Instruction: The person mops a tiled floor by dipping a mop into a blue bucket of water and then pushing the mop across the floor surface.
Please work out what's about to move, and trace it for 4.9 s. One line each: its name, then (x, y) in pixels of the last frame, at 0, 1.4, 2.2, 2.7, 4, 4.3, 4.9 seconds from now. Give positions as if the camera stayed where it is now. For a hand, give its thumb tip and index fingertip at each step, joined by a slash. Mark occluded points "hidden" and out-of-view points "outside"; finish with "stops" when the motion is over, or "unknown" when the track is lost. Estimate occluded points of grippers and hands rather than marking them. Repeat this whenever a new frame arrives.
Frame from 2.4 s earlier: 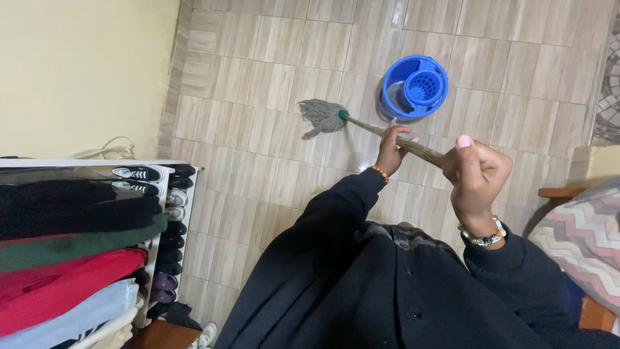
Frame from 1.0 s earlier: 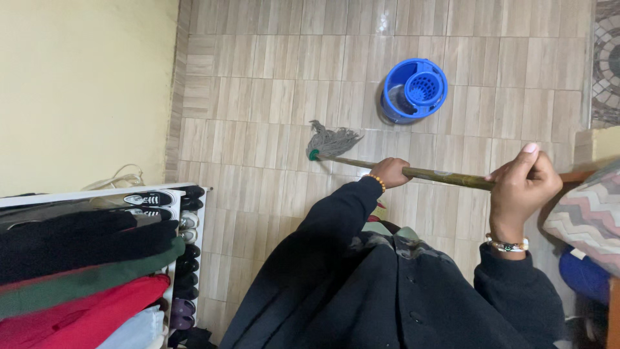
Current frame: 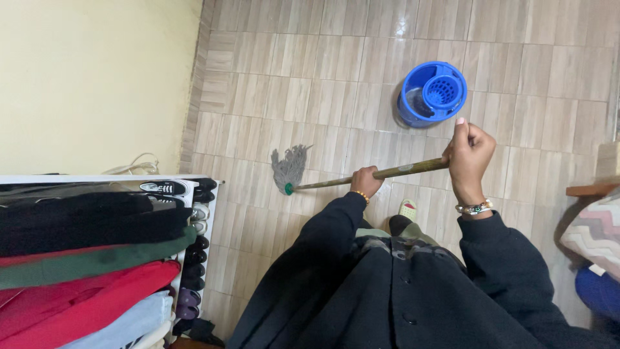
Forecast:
string mop with wooden handle: (360, 178) (502, 185) (438, 172) (426, 197) (392, 147) (396, 129) (405, 87)
left hand: (383, 173)/(377, 177) (500, 186)/(493, 185) (473, 168)/(467, 176) (460, 203)/(451, 223) (289, 187)/(291, 204) (253, 193)/(259, 205) (340, 133)/(335, 146)
right hand: (461, 119)/(454, 148) outside (447, 196)/(448, 163) (415, 193)/(411, 184) (394, 132)/(402, 141) (392, 118)/(401, 128) (393, 87)/(403, 95)

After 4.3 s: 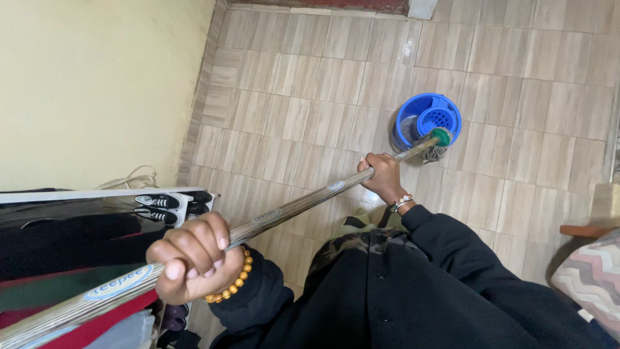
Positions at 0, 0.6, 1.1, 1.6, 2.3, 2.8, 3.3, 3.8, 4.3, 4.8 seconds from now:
string mop with wooden handle: (349, 182) (360, 142) (371, 126) (375, 122) (375, 108) (369, 102) (370, 99) (371, 104) (370, 107) (366, 112)
left hand: (174, 265)/(186, 271) (255, 216)/(255, 224) (300, 169)/(298, 178) (345, 136)/(338, 144) (376, 98)/(366, 113) (372, 89)/(361, 102) (374, 82)/(363, 95) (376, 88)/(363, 100) (372, 74)/(357, 94) (356, 72)/(341, 97)
right hand: (361, 159)/(369, 170) (363, 128)/(374, 137) (366, 127)/(378, 131) (374, 131)/(373, 128) (371, 117)/(372, 113) (370, 116)/(367, 105) (369, 113)/(368, 106) (370, 118)/(370, 114) (375, 119)/(374, 114) (377, 126)/(376, 119)

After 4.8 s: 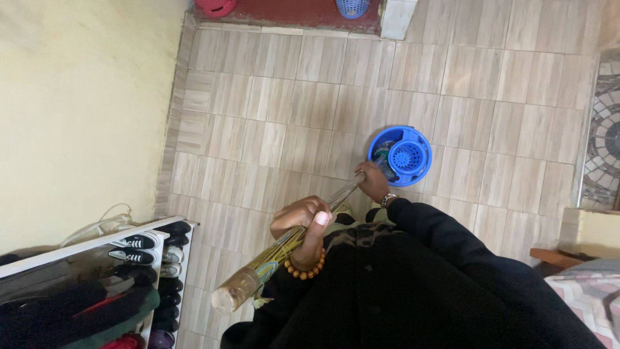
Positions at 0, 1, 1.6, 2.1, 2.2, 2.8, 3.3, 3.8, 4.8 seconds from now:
string mop with wooden handle: (345, 191) (337, 190) (331, 194) (335, 193) (335, 195) (335, 198) (334, 196) (331, 198) (333, 192)
left hand: (325, 211)/(310, 234) (330, 227)/(319, 227) (303, 222)/(282, 238) (271, 257)/(261, 265) (268, 265)/(260, 272) (266, 295)/(259, 284) (286, 250)/(267, 260) (255, 277)/(238, 283) (148, 313)/(147, 311)
right hand: (360, 179)/(358, 172) (348, 187)/(341, 181) (341, 188)/(335, 184) (346, 182)/(345, 174) (348, 182)/(346, 174) (352, 184)/(352, 180) (349, 186)/(348, 182) (346, 184)/(344, 182) (343, 177)/(345, 178)

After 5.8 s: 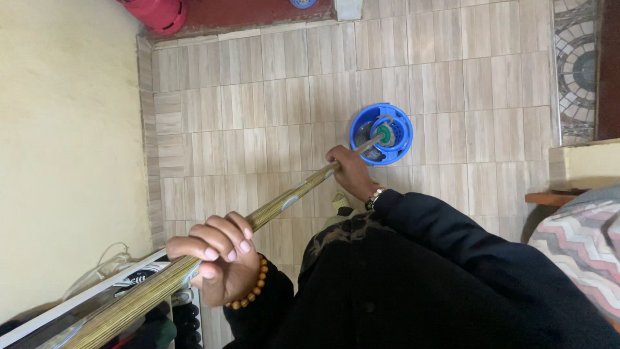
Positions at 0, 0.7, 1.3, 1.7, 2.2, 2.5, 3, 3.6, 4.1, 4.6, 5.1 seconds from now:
string mop with wooden handle: (322, 175) (316, 191) (310, 191) (314, 194) (310, 197) (309, 196) (310, 202) (306, 194) (317, 192) (319, 197) (321, 192)
left hand: (205, 273)/(209, 256) (251, 242)/(238, 242) (227, 249)/(243, 246) (237, 239)/(243, 243) (200, 265)/(222, 263) (205, 254)/(220, 252) (209, 307)/(219, 294) (196, 246)/(208, 261) (232, 234)/(238, 245) (245, 313)/(259, 300) (252, 270)/(248, 276)
right hand: (336, 165)/(331, 160) (307, 185)/(321, 180) (308, 190)/(311, 183) (310, 186)/(319, 188) (307, 197)/(319, 194) (301, 187)/(313, 187) (313, 198)/(328, 194) (309, 186)/(311, 182) (312, 181)/(329, 183) (316, 195)/(334, 189) (313, 187)/(326, 186)

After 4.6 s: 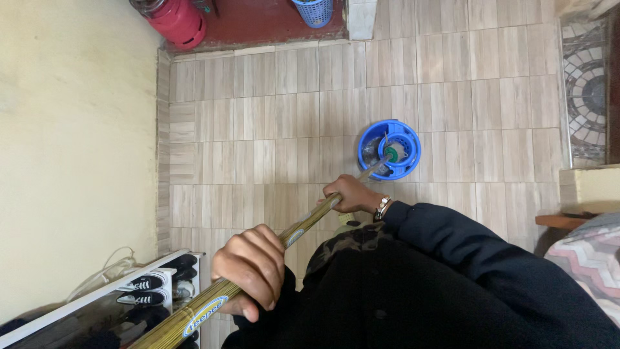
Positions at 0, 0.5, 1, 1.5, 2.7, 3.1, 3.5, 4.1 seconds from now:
string mop with wooden handle: (325, 207) (327, 202) (325, 204) (325, 205) (327, 204) (337, 201) stops
left hand: (250, 317)/(263, 305) (258, 274)/(253, 281) (269, 255)/(250, 272) (265, 244)/(262, 273) (269, 230)/(278, 252) (295, 232)/(298, 258) (303, 226)/(304, 255) (308, 223)/(306, 255)
right hand: (321, 205)/(339, 200) (318, 197)/(331, 197) (316, 192)/(334, 197) (317, 194)/(334, 200) (324, 194)/(337, 196) (340, 182)/(347, 182) (342, 184)/(349, 182) (337, 185)/(348, 182)

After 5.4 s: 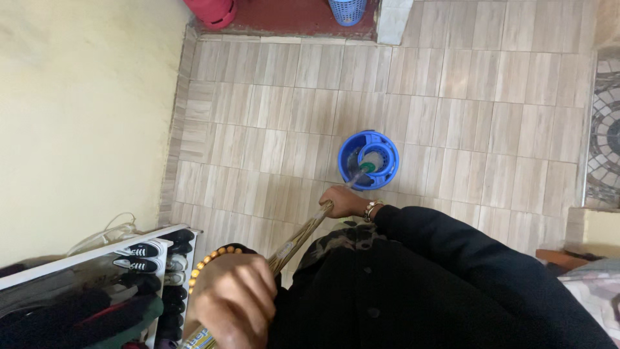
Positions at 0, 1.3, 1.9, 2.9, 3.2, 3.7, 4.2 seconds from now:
left hand: outside/(241, 345) (243, 290)/(232, 299) (244, 280)/(244, 295) (234, 265)/(242, 285) (228, 258)/(241, 279) (231, 252)/(241, 275) (228, 255)/(237, 272)
right hand: (326, 209)/(334, 204) (313, 202)/(325, 204) (316, 202)/(327, 203) (317, 208)/(329, 204) stops

